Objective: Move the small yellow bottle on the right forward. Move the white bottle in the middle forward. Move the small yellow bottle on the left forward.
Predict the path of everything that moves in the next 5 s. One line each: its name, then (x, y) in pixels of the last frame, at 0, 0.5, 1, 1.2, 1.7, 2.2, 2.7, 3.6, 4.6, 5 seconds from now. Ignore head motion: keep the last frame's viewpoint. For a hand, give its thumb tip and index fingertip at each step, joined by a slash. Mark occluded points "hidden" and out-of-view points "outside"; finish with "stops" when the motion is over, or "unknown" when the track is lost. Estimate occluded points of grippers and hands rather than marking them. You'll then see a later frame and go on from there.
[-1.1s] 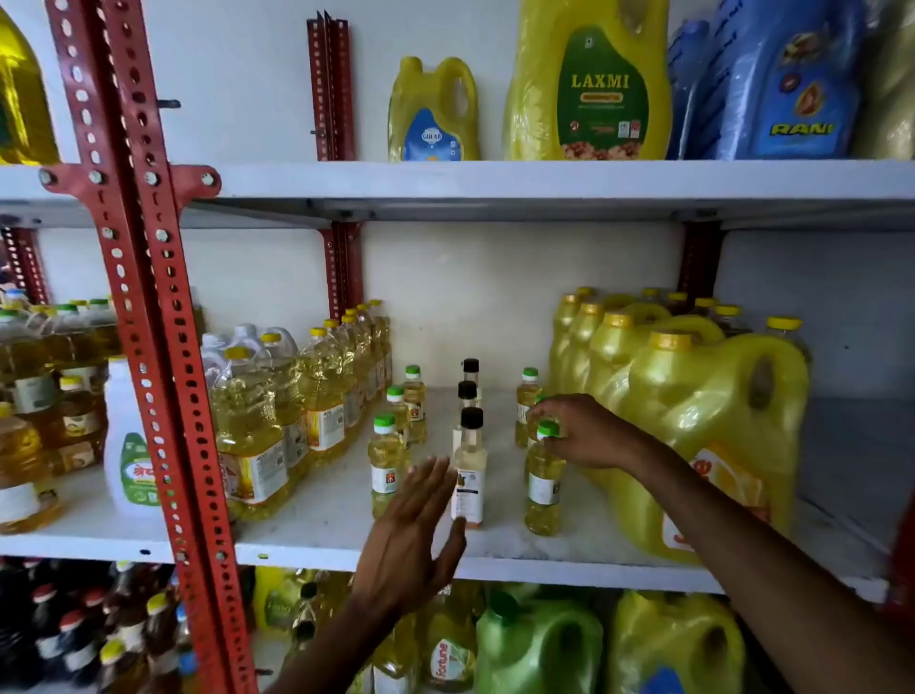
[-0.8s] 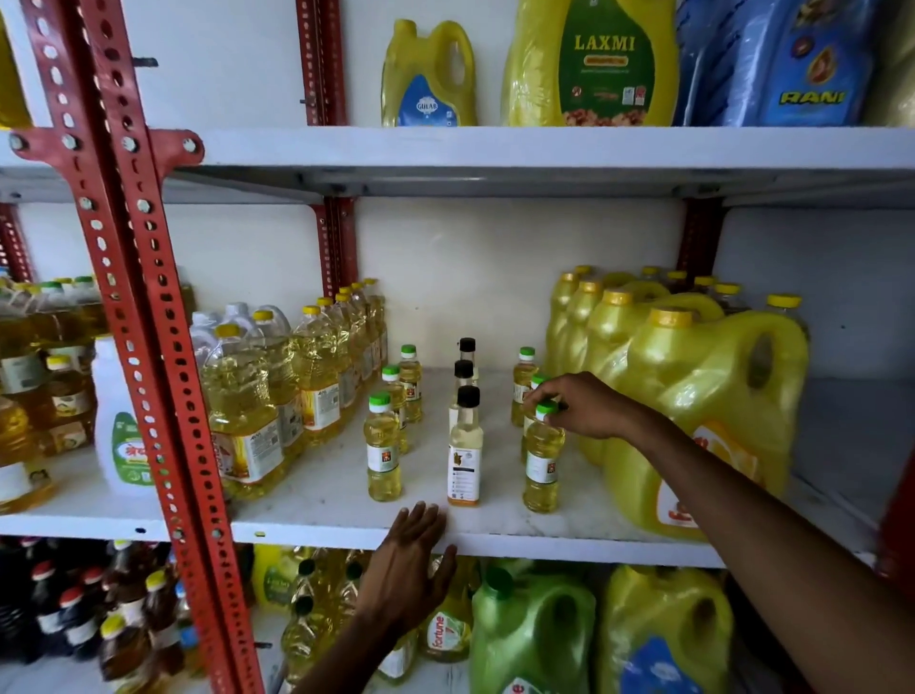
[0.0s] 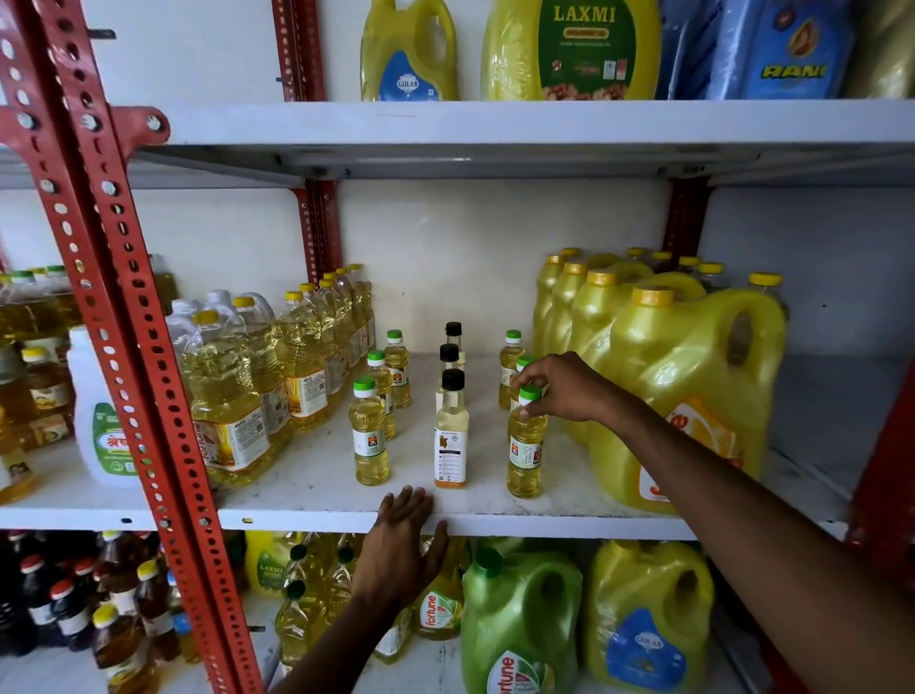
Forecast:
small yellow oil bottle with green cap: (526, 444) (536, 453) (538, 456) (538, 457) stops
white-labelled bottle with black cap: (450, 434) (450, 434) (450, 434) (450, 434) (450, 434) (449, 434) (448, 436) (444, 453) stops
left hand: (448, 522)/(431, 492) (445, 524)/(429, 493) (445, 524)/(429, 492) (445, 523)/(429, 492) (401, 530)/(395, 491) (401, 530)/(393, 489) (403, 532)/(393, 489) (406, 531)/(393, 491) (334, 525)/(323, 481) (330, 533)/(323, 486)
right hand: (523, 419)/(517, 391) (532, 424)/(525, 398) (534, 428)/(527, 399) (534, 428)/(527, 399) (470, 395)/(444, 359) (442, 389)/(439, 377) (441, 406)/(436, 381) (435, 419)/(432, 393) (367, 381)/(358, 355) (360, 393)/(351, 388)

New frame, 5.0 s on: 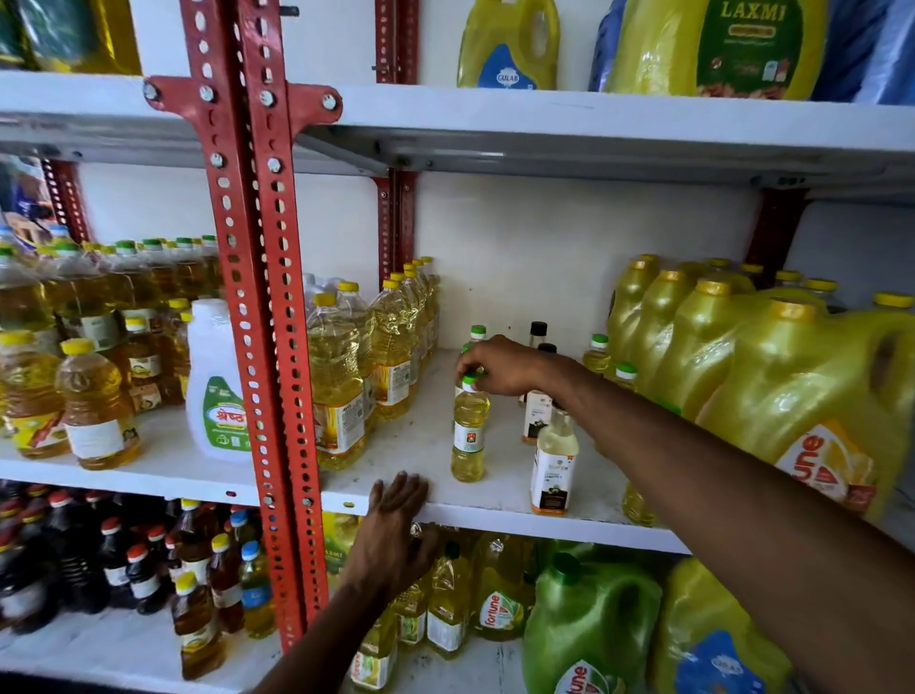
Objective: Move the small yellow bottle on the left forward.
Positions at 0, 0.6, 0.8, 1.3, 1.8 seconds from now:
small yellow oil bottle with green cap: (469, 431) (465, 433) (465, 433) (457, 446) (458, 448)
right hand: (473, 387)/(460, 381) (461, 401)/(457, 379) (462, 400)/(460, 379) (456, 409)/(456, 389) (455, 413)/(454, 394)

